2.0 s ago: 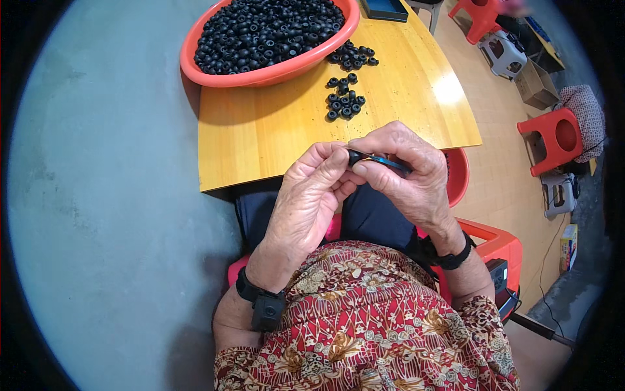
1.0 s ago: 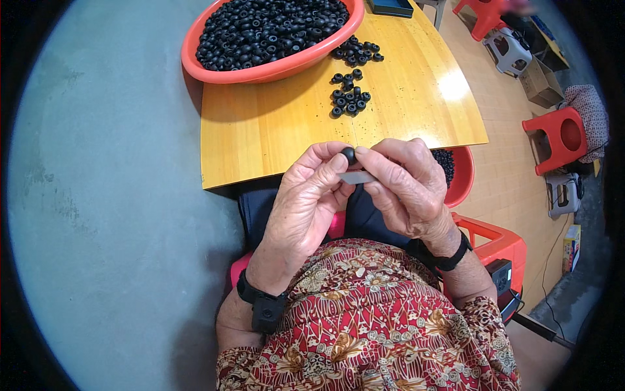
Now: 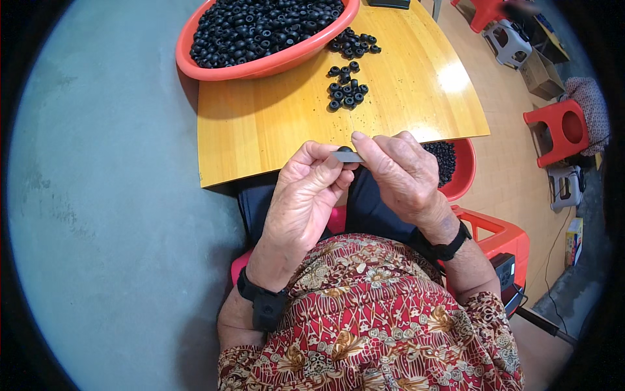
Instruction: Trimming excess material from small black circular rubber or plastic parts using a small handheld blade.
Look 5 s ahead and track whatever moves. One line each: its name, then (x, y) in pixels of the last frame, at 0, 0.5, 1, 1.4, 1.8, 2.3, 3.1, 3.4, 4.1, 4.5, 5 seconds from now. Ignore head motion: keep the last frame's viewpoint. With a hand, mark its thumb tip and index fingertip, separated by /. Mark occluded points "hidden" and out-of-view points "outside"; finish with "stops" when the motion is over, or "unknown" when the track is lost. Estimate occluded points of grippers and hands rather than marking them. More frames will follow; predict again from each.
small knife with blue-black handle: (360, 157) (393, 109) (363, 169) (310, 133) (330, 138) (372, 149) (371, 149) (372, 154) (376, 132) (379, 133) (375, 135)
small black round rubber part: (345, 152) (345, 155) (337, 158) (324, 146) (309, 135) (337, 133) (341, 137) stops
left hand: (329, 158)/(329, 150) (330, 156)/(333, 150) (335, 161)/(337, 153) (288, 140)/(292, 126) (298, 144)/(303, 123) (321, 142)/(319, 126) (322, 142)/(327, 135) (320, 140)/(323, 134) stops
right hand: (377, 169)/(361, 134) (392, 122)/(391, 102) (354, 170)/(353, 147) (302, 141)/(312, 130) (322, 147)/(324, 128) (352, 153)/(357, 134) (357, 157)/(355, 131) (358, 158)/(358, 138) (353, 146)/(354, 130) (353, 148)/(353, 129) (350, 152)/(351, 127)

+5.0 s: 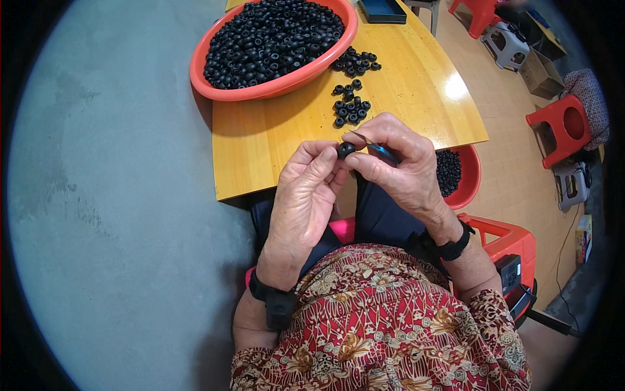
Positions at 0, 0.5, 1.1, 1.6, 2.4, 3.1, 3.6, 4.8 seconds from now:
small knife with blue-black handle: (375, 148) (368, 166) (372, 154) (374, 148) (355, 153) (359, 158) (356, 161) (353, 161)
right hand: (354, 163)/(353, 141) (356, 168)/(355, 147) (358, 166)/(363, 150) (356, 161)/(366, 143) (353, 162)/(359, 143) (351, 163)/(351, 143) stops

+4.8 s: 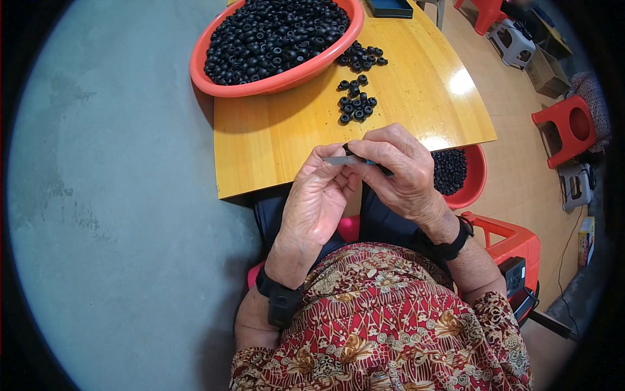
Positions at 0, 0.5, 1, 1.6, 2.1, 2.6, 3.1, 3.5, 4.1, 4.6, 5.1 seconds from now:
small knife with blue-black handle: (359, 160) (369, 152) (358, 154) (364, 155) (364, 159) (365, 165) (376, 150) (377, 150) (373, 151) (372, 155) (354, 159)
left hand: (333, 159)/(334, 149) (333, 153)/(333, 145) (324, 150)/(328, 143) (335, 153)/(337, 146) (335, 161)/(335, 146) (333, 159)/(335, 142) (330, 149)/(339, 145) (338, 155)/(341, 153) (338, 155)/(340, 147) (336, 155)/(340, 144) (329, 164)/(332, 145)

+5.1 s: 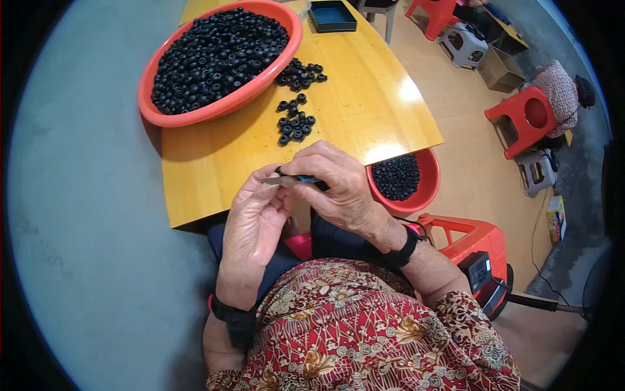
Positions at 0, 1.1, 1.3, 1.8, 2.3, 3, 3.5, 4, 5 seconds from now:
small knife with blue-black handle: (297, 179) (308, 176) (308, 178) (307, 176) (306, 178) (305, 176) (312, 172) (306, 174) (323, 159)
small black round rubber part: (281, 171) (291, 167) (291, 167) (291, 167) (292, 168) (292, 171) (294, 166) (288, 167) (280, 164)
left hand: (274, 185)/(276, 165) (280, 180)/(282, 167) (281, 181)/(281, 169) (280, 174)/(283, 168) (279, 175)/(283, 169) (276, 177)/(279, 167) (271, 171)/(278, 165) (275, 176)/(279, 166) (270, 170)/(274, 157)
right hand: (296, 183)/(295, 171) (298, 180)/(300, 165) (303, 185)/(303, 168) (299, 181)/(299, 165) (302, 183)/(304, 169) (299, 182)/(299, 165) (301, 180)/(303, 161) (299, 179)/(298, 164) (306, 169)/(306, 149)

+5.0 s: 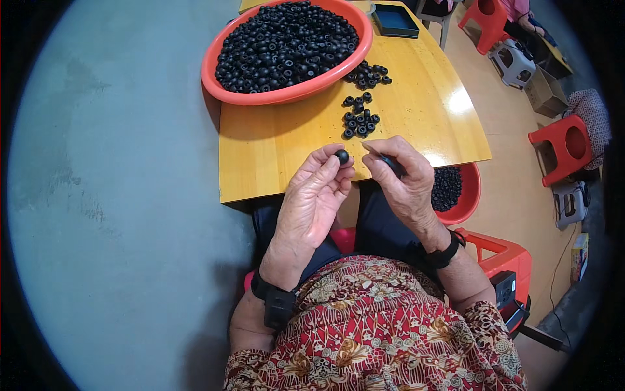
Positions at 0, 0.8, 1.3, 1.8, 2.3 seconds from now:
small knife with blue-black handle: (382, 157) (366, 170) (501, 105) (521, 137) (476, 112)
small black round rubber part: (341, 156) (348, 161) (494, 84) hidden hidden
left hand: (331, 160)/(335, 149) (336, 168)/(336, 158) (338, 143)/(344, 138) (339, 133)/(339, 129) (351, 138)/(350, 120)
right hand: (365, 164)/(368, 145) (356, 177)/(362, 161) (490, 95)/(494, 88) (516, 133)/(518, 135) (468, 114)/(466, 112)

